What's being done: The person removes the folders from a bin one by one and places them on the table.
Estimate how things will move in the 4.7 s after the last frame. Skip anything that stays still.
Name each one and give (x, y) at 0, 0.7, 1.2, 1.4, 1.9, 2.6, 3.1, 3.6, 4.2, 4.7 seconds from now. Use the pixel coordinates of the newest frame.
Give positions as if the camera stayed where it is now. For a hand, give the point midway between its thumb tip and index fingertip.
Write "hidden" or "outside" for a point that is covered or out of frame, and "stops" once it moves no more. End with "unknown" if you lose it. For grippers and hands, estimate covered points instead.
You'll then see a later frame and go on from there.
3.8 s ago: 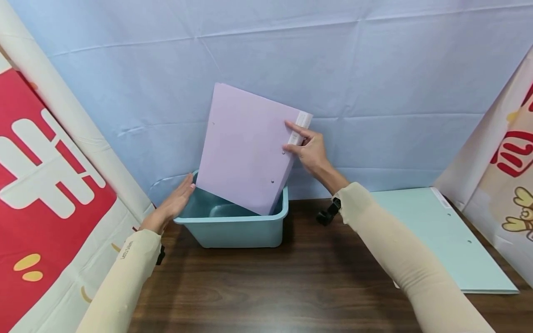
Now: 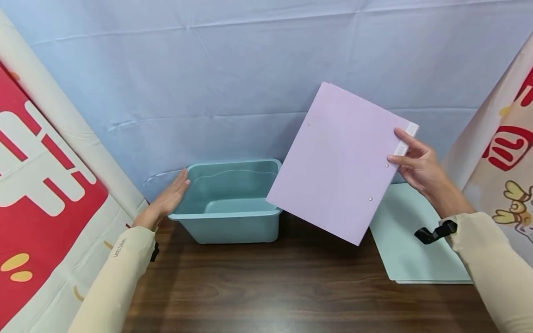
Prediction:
light purple folder: (340, 163) (354, 186) (345, 209) (341, 214) (330, 223) (326, 227) (325, 228) (328, 233) stops
right hand: (397, 143) (408, 160) (388, 178) (380, 182) (361, 188) (349, 191) (346, 195) (346, 197) stops

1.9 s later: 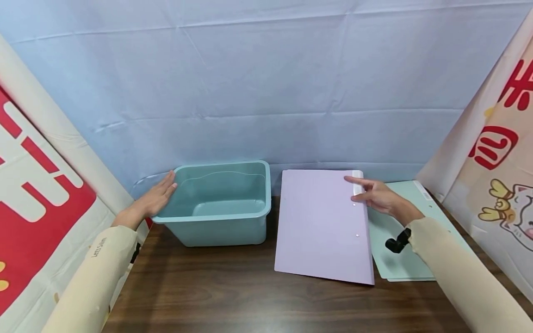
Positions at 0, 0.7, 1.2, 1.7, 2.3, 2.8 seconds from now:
light purple folder: (323, 223) (319, 227) (318, 229) (321, 233) stops
right hand: (353, 188) (341, 191) (338, 195) (339, 197) stops

